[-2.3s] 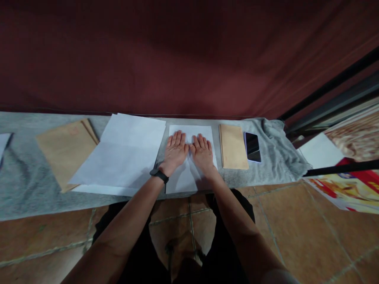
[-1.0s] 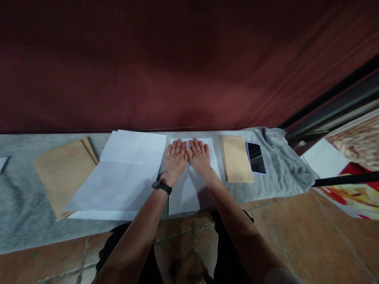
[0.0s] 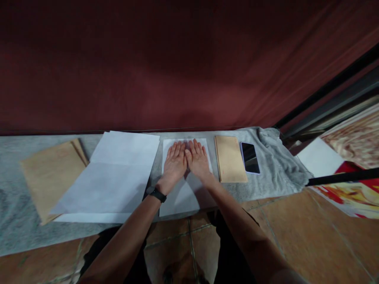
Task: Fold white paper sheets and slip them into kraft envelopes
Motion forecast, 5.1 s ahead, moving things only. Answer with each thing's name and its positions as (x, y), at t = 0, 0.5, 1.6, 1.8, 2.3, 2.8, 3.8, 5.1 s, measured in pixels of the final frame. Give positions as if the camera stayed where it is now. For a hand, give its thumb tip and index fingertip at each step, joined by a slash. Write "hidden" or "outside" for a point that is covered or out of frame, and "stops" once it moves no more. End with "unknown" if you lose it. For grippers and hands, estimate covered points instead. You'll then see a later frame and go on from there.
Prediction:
left hand: (182, 156)/(181, 145) (182, 157)/(178, 146) (185, 163)/(186, 149) (182, 160)/(179, 148) (181, 154)/(179, 143) (179, 154)/(173, 144) (180, 181)/(177, 165) (184, 214)/(189, 197)
right hand: (187, 152)/(191, 143) (188, 155)/(192, 146) (183, 160)/(186, 149) (187, 158)/(190, 148) (185, 150)/(187, 142) (189, 149)/(194, 141) (190, 181)/(194, 165) (205, 210)/(196, 192)

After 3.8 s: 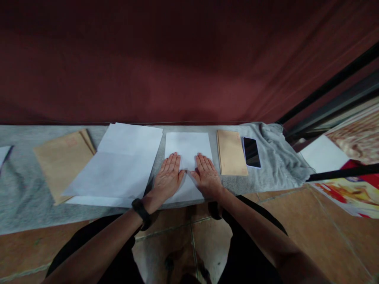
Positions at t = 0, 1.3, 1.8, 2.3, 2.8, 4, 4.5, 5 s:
white paper sheet: (188, 165) (189, 165) (188, 165) (186, 160) (188, 156) (187, 159) stops
left hand: (182, 171)/(180, 157) (185, 203)/(191, 187) (175, 199)/(185, 186) (170, 176)/(169, 179) (171, 163)/(169, 160) (167, 165)/(160, 150) (167, 165)/(163, 151) (169, 165)/(171, 154)
right hand: (192, 172)/(196, 157) (205, 201)/(197, 183) (211, 198)/(201, 183) (213, 176)/(208, 169) (211, 159)/(212, 164) (208, 167)/(210, 152) (207, 167)/(207, 159) (191, 171)/(188, 160)

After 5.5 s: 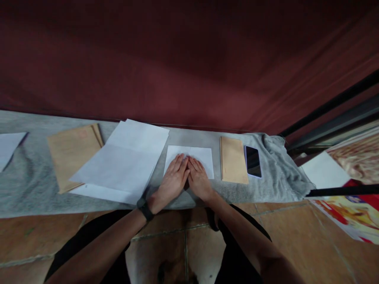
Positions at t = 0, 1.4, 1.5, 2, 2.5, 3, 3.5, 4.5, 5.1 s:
left hand: (186, 170)/(187, 158) (186, 163)/(188, 151) (186, 163)/(188, 150) (186, 159)/(182, 148) (188, 169)/(184, 157) (178, 173)/(182, 159) (180, 174)/(175, 160) (183, 163)/(180, 151) (184, 160)/(185, 148)
right hand: (189, 171)/(186, 160) (186, 159)/(188, 150) (186, 158)/(188, 150) (195, 158)/(202, 149) (196, 158)/(203, 149) (181, 171)/(184, 160) (193, 174)/(199, 161) (198, 164)/(205, 155) (191, 158)/(193, 149)

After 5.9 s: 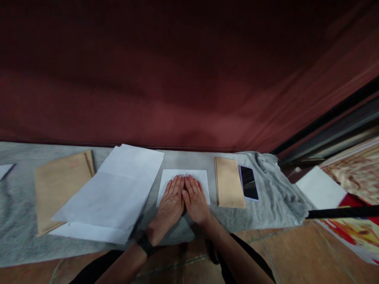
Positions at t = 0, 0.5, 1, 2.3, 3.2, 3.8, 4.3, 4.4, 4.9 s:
left hand: (180, 194)/(182, 179) (179, 199)/(178, 183) (174, 200)/(172, 185) (182, 190)/(184, 177) (185, 188)/(184, 176) (180, 190)/(179, 177) (171, 190)/(166, 179) (169, 188)/(164, 179) (169, 185)/(167, 184)
right hand: (184, 192)/(186, 179) (188, 196)/(190, 182) (197, 193)/(200, 179) (184, 185)/(184, 175) (189, 185)/(193, 173) (191, 189)/(195, 177) (179, 211)/(182, 193) (175, 215)/(180, 195) (173, 212)/(179, 193)

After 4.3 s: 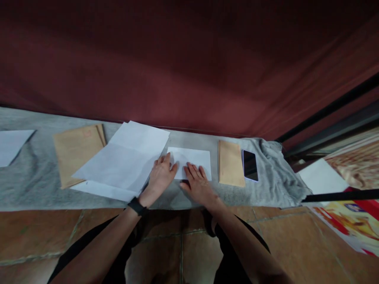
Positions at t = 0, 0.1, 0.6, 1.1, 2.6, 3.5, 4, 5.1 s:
left hand: (176, 165)/(171, 155) (174, 163)/(169, 155) (173, 161)/(172, 160) (170, 159)/(168, 157) (173, 166)/(170, 149) (182, 169)/(181, 158) (169, 164)/(169, 155) (186, 167)/(183, 155)
right hand: (182, 183)/(185, 168) (179, 186)/(183, 170) (177, 184)/(183, 168) (177, 182)/(183, 168) (211, 170)/(211, 161) (187, 167)/(189, 157) (193, 165)/(197, 155) (193, 164)/(196, 154)

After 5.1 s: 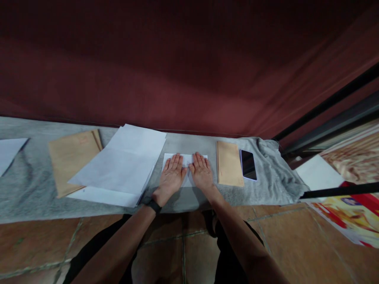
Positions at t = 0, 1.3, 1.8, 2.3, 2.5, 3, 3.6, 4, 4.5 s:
left hand: (184, 169)/(182, 158) (179, 181)/(174, 167) (184, 183)/(182, 168) (183, 174)/(185, 162) (184, 169)/(185, 158) (184, 167)/(183, 155) (181, 171)/(175, 158) (177, 174)/(173, 161) (186, 188)/(188, 175)
right hand: (191, 166)/(194, 156) (193, 187)/(199, 171) (194, 185)/(197, 170) (185, 173)/(186, 163) (185, 169)/(186, 159) (189, 166)/(193, 156) (194, 169)/(202, 158) (196, 173)/(204, 161) (193, 179)/(196, 165)

